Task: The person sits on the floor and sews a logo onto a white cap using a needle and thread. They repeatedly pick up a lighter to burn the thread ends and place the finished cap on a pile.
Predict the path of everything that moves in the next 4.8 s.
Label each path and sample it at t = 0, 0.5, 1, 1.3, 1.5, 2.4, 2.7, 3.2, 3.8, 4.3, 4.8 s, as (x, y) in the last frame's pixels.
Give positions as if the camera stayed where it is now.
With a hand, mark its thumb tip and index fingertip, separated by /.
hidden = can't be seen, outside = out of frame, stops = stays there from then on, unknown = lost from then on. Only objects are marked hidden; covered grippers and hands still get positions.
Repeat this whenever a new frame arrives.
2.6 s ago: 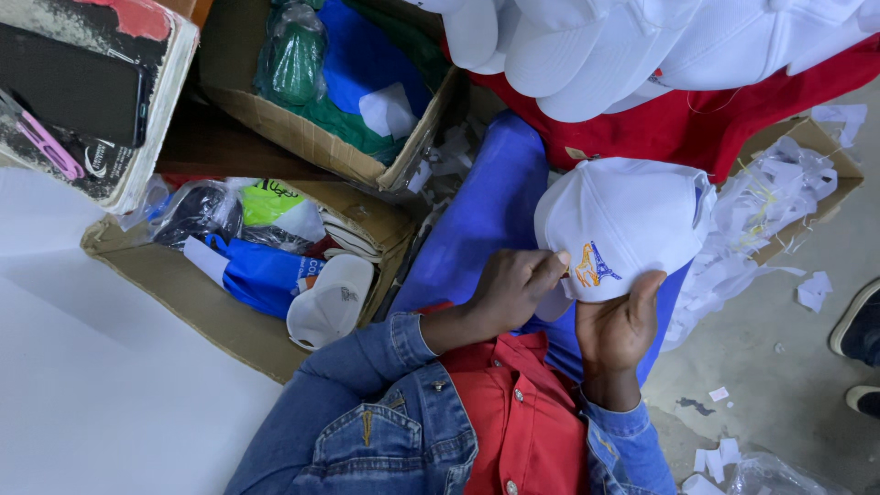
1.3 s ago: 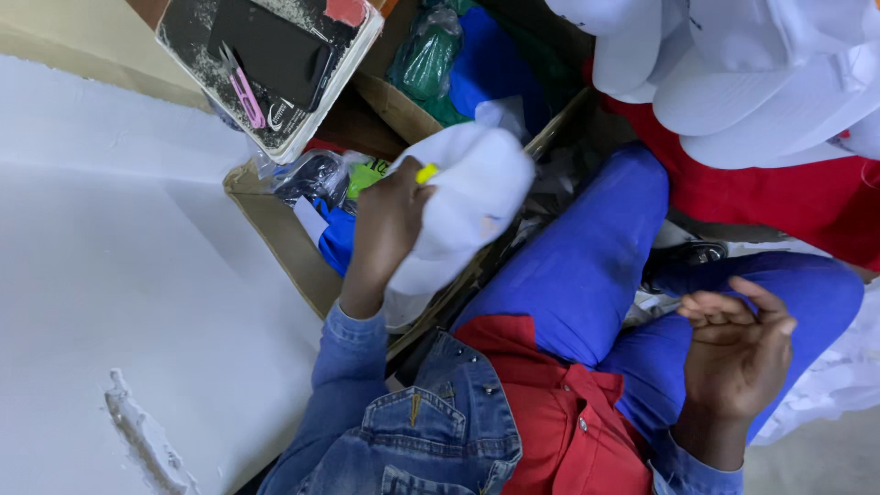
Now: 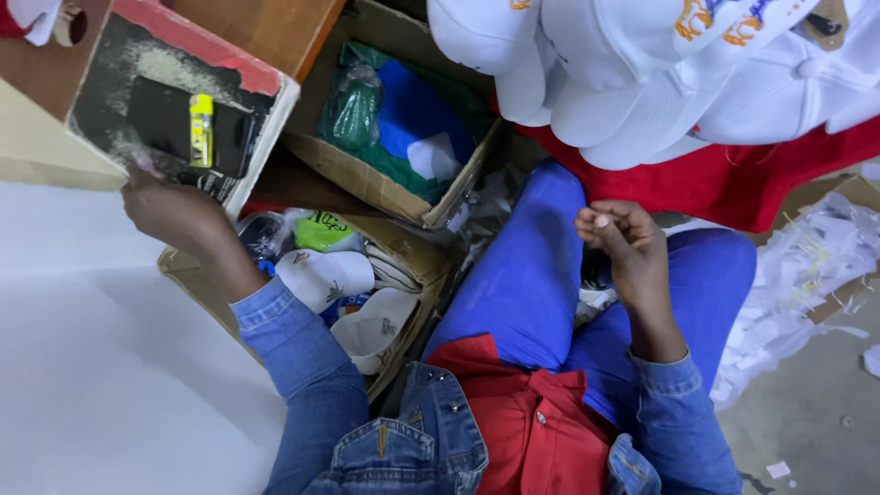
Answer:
white cap with orange and blue logo: (622, 48) (622, 48) (622, 48) (622, 48) (622, 48) (683, 35) (600, 40) (610, 285) (624, 277) (621, 273) (617, 271)
pink thread snips: (143, 165) (457, 39) outside (452, 9) (451, 6) (421, 26) (406, 37) (506, 293) (594, 301) (589, 295) (585, 289)
left hand: (151, 180)/(146, 169) (488, 58)/outside outside (479, 23)/outside (473, 13)/outside outside (467, 25)/(462, 37) (539, 289)/(535, 298) (611, 306)/(623, 269) (597, 314)/(591, 317) (600, 316)/(601, 267)
right hand: (599, 221)/(594, 210) (528, 284)/(518, 281) (582, 282)/(570, 276) (586, 279)/(574, 274) (586, 279)/(575, 274) (589, 275)/(577, 269) (618, 268)/(604, 262) (608, 306)/(641, 279) (670, 304)/(702, 271) (640, 300)/(633, 283) (626, 299)/(619, 292)

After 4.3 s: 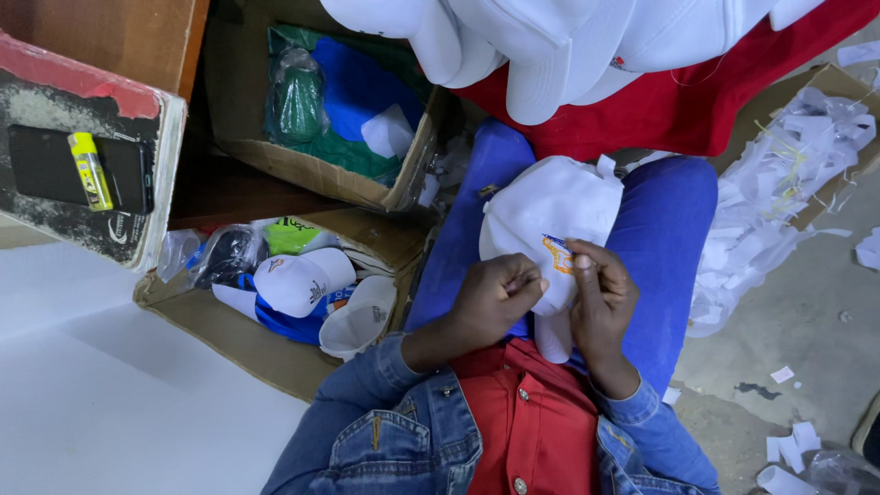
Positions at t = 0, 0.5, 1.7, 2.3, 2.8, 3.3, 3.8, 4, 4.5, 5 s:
pink thread snips: (528, 264) (521, 259) (533, 271) (531, 272) (525, 274) (526, 277) stops
left hand: (541, 282)/(535, 285) (536, 286)/(531, 234) (527, 278)/(541, 248) (520, 277)/(537, 262) (518, 279)/(536, 258) (521, 286)/(538, 253) stops
right hand: (582, 259)/(574, 242) (569, 260)/(563, 254) (581, 268)/(610, 230) (586, 266)/(607, 230) (586, 269)/(606, 230) (600, 275)/(621, 234) (587, 255)/(570, 249) (573, 261)/(573, 249) (582, 262)/(579, 253) (578, 267)/(577, 256)

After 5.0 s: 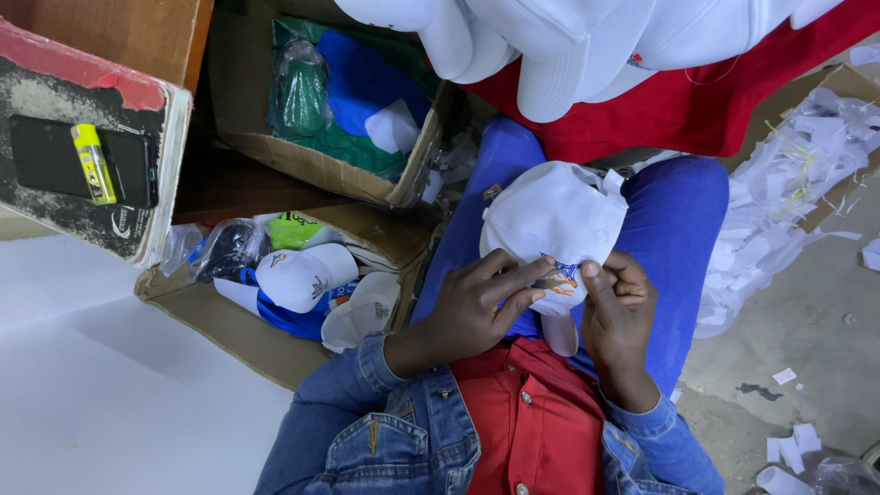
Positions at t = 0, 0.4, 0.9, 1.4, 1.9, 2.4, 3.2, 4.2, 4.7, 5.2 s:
right hand: (589, 267)/(588, 256) (591, 265)/(589, 254) (591, 263)/(590, 251) (589, 265)/(590, 253) (591, 265)/(589, 254) (588, 267)/(588, 258) (587, 270)/(588, 261) (608, 265)/(603, 263) stops

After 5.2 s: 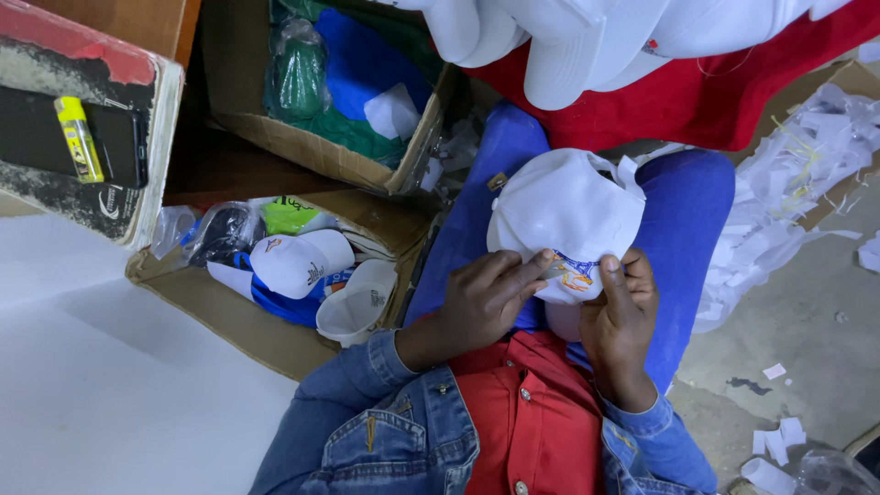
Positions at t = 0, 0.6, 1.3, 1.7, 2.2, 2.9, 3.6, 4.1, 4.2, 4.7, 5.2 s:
white cap with orange and blue logo: (565, 223) (566, 222) (563, 220) (566, 218) (570, 216) (565, 208) (564, 210) (573, 205) (592, 218) (546, 219) (574, 204)
yellow lighter: (78, 139) (78, 139) (78, 139) (78, 139) (78, 139) (78, 139) (78, 139) (78, 139) (78, 139) (3, 121) (525, 267)
pink thread snips: (550, 274) (556, 273) (557, 269) (558, 268) (557, 271) (558, 269) (599, 278) (627, 252) (653, 267) (587, 272) (611, 265)
left hand: (543, 281)/(557, 252) (548, 281)/(561, 251) (552, 277)/(564, 252) (548, 279)/(559, 252) (548, 277)/(562, 252) (563, 280)/(568, 235) (552, 325)/(571, 309) (533, 263)/(545, 238) (492, 216)/(498, 180) (75, 119)/(43, 107) (527, 277)/(546, 253)
right hand: (612, 258)/(605, 255) (608, 260)/(604, 256) (604, 261)/(600, 256) (610, 261)/(602, 254) (609, 263)/(604, 259) (610, 259)/(616, 243) (617, 250)/(605, 255) (610, 257)/(618, 256) (631, 258)/(642, 264) (578, 249)/(579, 228) (603, 257)/(602, 245)

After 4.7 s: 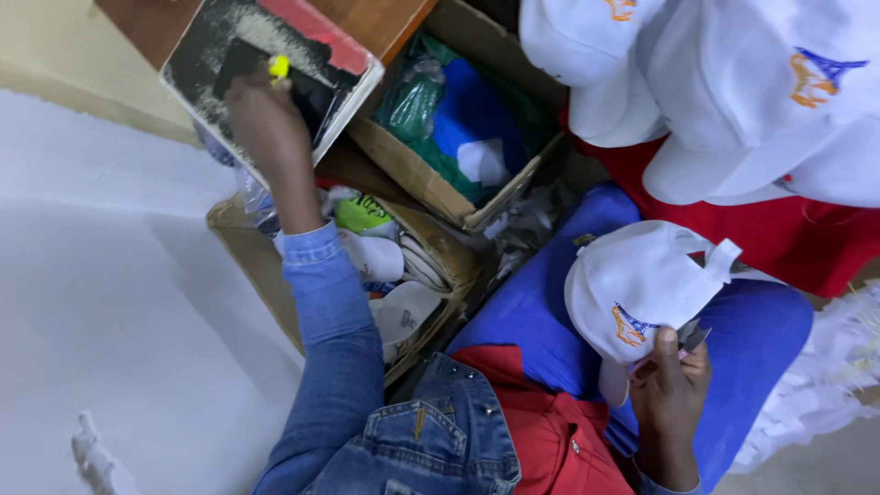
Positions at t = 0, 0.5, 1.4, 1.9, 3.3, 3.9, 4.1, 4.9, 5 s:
white cap with orange and blue logo: (641, 293) (665, 289) (663, 289) (659, 290) (663, 290) stops
yellow lighter: (279, 71) (620, 327) (614, 320) (617, 322) (623, 325) (627, 316) stops
pink thread snips: (668, 353) (687, 356) (657, 360) (656, 362) (657, 363) (661, 362) (665, 363) (670, 356) (671, 356)
left hand: (282, 83)/(266, 67) (615, 337)/(634, 323) (626, 300)/(615, 341) (628, 302)/(615, 342) (627, 304)/(616, 344) (631, 297)/(617, 334) (626, 291)/(613, 326) (625, 289)/(609, 322) (628, 298)/(609, 328)
right hand: (667, 329)/(670, 311) (683, 346)/(682, 336) (669, 350)/(665, 336) (669, 355)/(662, 341) (673, 360)/(669, 341) (675, 348)/(671, 330) (675, 353)/(672, 334) (698, 326)/(695, 301) (699, 325)/(695, 300)

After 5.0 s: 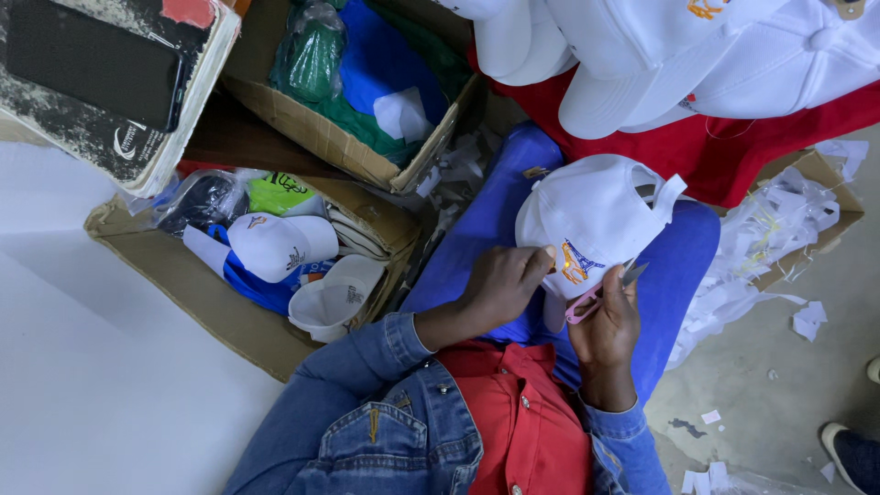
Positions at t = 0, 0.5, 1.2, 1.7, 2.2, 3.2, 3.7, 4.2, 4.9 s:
white cap with orange and blue logo: (591, 226) (592, 224) (590, 224) (582, 222) (570, 262) (341, 263) stops
yellow lighter: (549, 261) (549, 263) (551, 266) (564, 286) (513, 260) (516, 271) hidden hidden (558, 296)
pink thread snips: (600, 294) (599, 294) (597, 294) (593, 297) (653, 284) (662, 264) (693, 279) (675, 278) (565, 255)
left hand: (552, 246)/(539, 278) (551, 251)/(536, 284) (558, 246)/(554, 278) (568, 272)/(576, 267) (523, 272)/(519, 246) (510, 273)/(522, 252) (577, 286)/(586, 278) (561, 295)/(557, 293) (550, 230)/(551, 222)
right hand: (622, 260)/(615, 234) (623, 263)/(615, 237) (619, 264)/(610, 233) (617, 261)/(605, 233) (669, 267)/(648, 269) (644, 248)/(634, 257) (673, 264)/(661, 270) (660, 263)/(643, 269) (665, 174)/(662, 136)

